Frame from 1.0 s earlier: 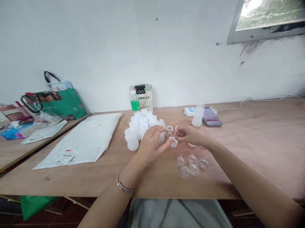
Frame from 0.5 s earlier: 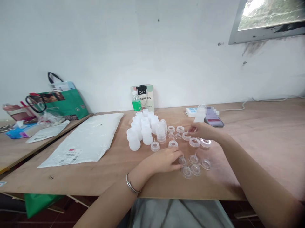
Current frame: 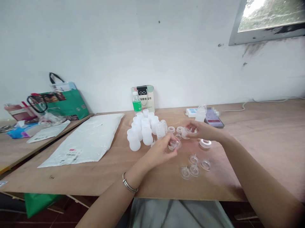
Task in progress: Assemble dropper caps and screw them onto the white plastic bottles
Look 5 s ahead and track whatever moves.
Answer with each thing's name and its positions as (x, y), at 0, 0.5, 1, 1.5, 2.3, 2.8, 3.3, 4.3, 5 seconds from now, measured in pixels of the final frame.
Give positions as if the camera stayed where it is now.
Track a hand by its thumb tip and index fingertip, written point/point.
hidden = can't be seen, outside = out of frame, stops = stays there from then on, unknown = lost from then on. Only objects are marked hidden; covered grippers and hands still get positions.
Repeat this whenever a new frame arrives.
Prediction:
translucent screw ring: (191, 129) (177, 131) (174, 140) (174, 137) (174, 136) (173, 134) (170, 137) (169, 138) (171, 153)
clear silicone dropper tip: (174, 144) (162, 133) (164, 140) (170, 139) (171, 136) (170, 135) (170, 137) (169, 138) (171, 150)
left hand: (176, 150)/(178, 144) (163, 134)/(165, 125) (166, 145)/(165, 135) (174, 144)/(169, 133) (176, 142)/(171, 135) (176, 142)/(171, 134) (176, 143)/(172, 131) (174, 143)/(171, 132) (163, 135)/(162, 130)
right hand: (187, 137)/(187, 130) (181, 139)/(176, 125) (178, 150)/(172, 132) (177, 142)/(173, 130) (181, 136)/(173, 135) (176, 135)/(172, 134) (171, 135)/(174, 136) (172, 135)/(175, 136) (176, 149)/(174, 149)

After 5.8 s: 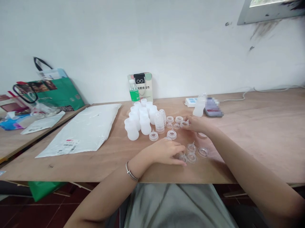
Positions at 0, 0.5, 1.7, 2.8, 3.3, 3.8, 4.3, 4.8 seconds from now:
translucent screw ring: (185, 124) (180, 113) (168, 124) (170, 129) (166, 126) (167, 129) (165, 126) (163, 139)
clear silicone dropper tip: (192, 157) (192, 157) (162, 126) (169, 129) (166, 126) (168, 129) (166, 126) (163, 136)
clear silicone dropper tip: (183, 158) (177, 129) (202, 165) stops
left hand: (188, 168)/(182, 156) (177, 137)/(176, 131) (171, 131)/(164, 125) (177, 138)/(173, 123) (173, 131)/(166, 122) (175, 133)/(168, 126) (171, 131)/(164, 123) (164, 144)/(167, 138)
right hand: (184, 126)/(186, 122) (179, 117)/(178, 112) (172, 127)/(168, 118) (169, 130)/(170, 127) (170, 126)/(172, 126) (169, 127)/(173, 127) (172, 123)/(173, 124) (185, 105)/(185, 109)

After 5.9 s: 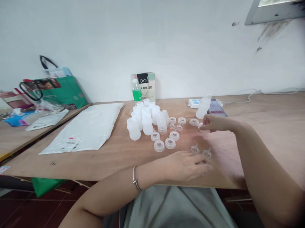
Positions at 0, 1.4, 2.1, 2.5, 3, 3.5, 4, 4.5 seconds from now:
clear silicone dropper tip: hidden (170, 130) (168, 128) (172, 134) (169, 129) (187, 120) (182, 135) (183, 135)
translucent screw ring: (203, 128) (174, 132) (167, 130) (170, 137) (167, 131) (184, 121) (182, 138) (182, 137)
left hand: (203, 173)/(211, 174) (170, 128)/(170, 126) (175, 133)/(171, 122) (177, 139)/(177, 129) (175, 134)/(171, 125) (176, 130)/(168, 112) (170, 125)/(168, 114) (197, 162)/(205, 148)
right hand: (199, 130)/(205, 126) (177, 129)/(173, 128) (174, 126)/(174, 129) (174, 133)/(175, 130) (174, 126)/(176, 128) (190, 118)/(193, 120) (185, 133)/(187, 132) (199, 129)/(202, 124)

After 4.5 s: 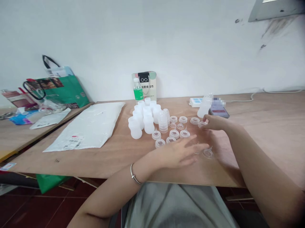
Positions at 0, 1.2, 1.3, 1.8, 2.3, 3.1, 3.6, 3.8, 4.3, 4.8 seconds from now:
translucent screw ring: (203, 124) (178, 119) (175, 124) (178, 125) (176, 128) (173, 133) (170, 130) (170, 117) (204, 130) (204, 129)
clear silicone dropper tip: hidden (163, 124) (171, 120) (177, 125) (176, 128) (175, 132) (172, 129) (177, 115) (206, 128) hidden
left hand: (198, 160)/(206, 146) (170, 122)/(171, 117) (171, 124)/(172, 121) (180, 136)/(180, 127) (183, 136)/(179, 128) (186, 138)/(179, 126) (183, 133)/(176, 123) (182, 132)/(172, 112) (179, 130)/(177, 120) (213, 175)/(218, 159)
right hand: (201, 128)/(203, 123) (183, 117)/(177, 113) (181, 123)/(174, 117) (184, 126)/(175, 123) (180, 129)/(177, 128) (177, 133)/(178, 131) (177, 128)/(177, 130) (184, 116)/(184, 116) (211, 125)/(211, 125) (192, 121)/(192, 117)

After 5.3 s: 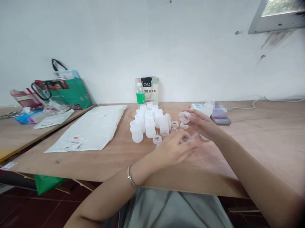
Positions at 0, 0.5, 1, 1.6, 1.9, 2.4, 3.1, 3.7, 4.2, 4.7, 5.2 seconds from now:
translucent screw ring: (184, 117) (174, 133) (172, 138) (173, 137) (173, 138) (170, 141) (170, 144) (183, 137) (194, 153) stops
clear silicone dropper tip: (191, 139) (166, 135) (170, 137) (171, 137) (172, 137) (170, 140) (171, 142) (185, 136) (194, 151) stops
left hand: (194, 151)/(195, 147) (173, 141)/(171, 134) (172, 140)/(168, 137) (172, 138)/(169, 129) (178, 148)/(175, 130) (177, 146)/(170, 137) (176, 148)/(169, 138) (173, 147)/(167, 127) (169, 138)/(168, 131) (168, 136)/(169, 132) (168, 136)/(169, 134)
right hand: (189, 117)/(183, 111) (180, 133)/(172, 124) (177, 139)/(170, 132) (175, 136)/(173, 135) (175, 136)/(174, 135) (171, 136)/(173, 137) (172, 137)/(174, 137) (190, 136)/(192, 135) (193, 137)/(194, 136) (186, 127)/(183, 124) (182, 123)/(184, 127)

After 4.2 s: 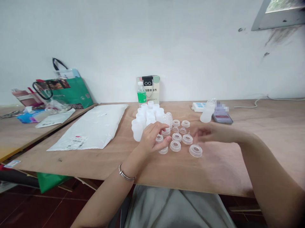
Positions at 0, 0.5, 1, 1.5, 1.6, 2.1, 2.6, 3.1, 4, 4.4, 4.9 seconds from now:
translucent screw ring: (186, 124) (185, 124) (185, 120) (184, 118) (187, 112) (175, 127) (174, 130) (176, 133) (175, 150) (176, 150) (174, 143)
clear silicone dropper tip: (183, 130) (183, 130) (183, 130) (183, 124) (184, 117) (174, 129) (174, 130) (176, 134) (176, 149) (177, 149) (176, 142)
left hand: (170, 137)/(169, 129) (170, 135)/(171, 130) (170, 135)/(170, 133) (170, 134)/(170, 134) (171, 134)/(171, 131) (175, 136)/(175, 131) (170, 131)/(170, 130) (172, 134)/(173, 131) (181, 159)/(176, 144) (181, 156)/(176, 145) (180, 149)/(171, 139)
right hand: (195, 136)/(196, 135) (187, 126)/(184, 123) (183, 122)/(185, 125) (183, 121)/(185, 122) (184, 117)/(185, 119) (177, 126)/(174, 126) (178, 133)/(174, 126) (178, 133)/(175, 132) (177, 147)/(177, 147) (181, 150)/(182, 150) (178, 143)/(180, 144)

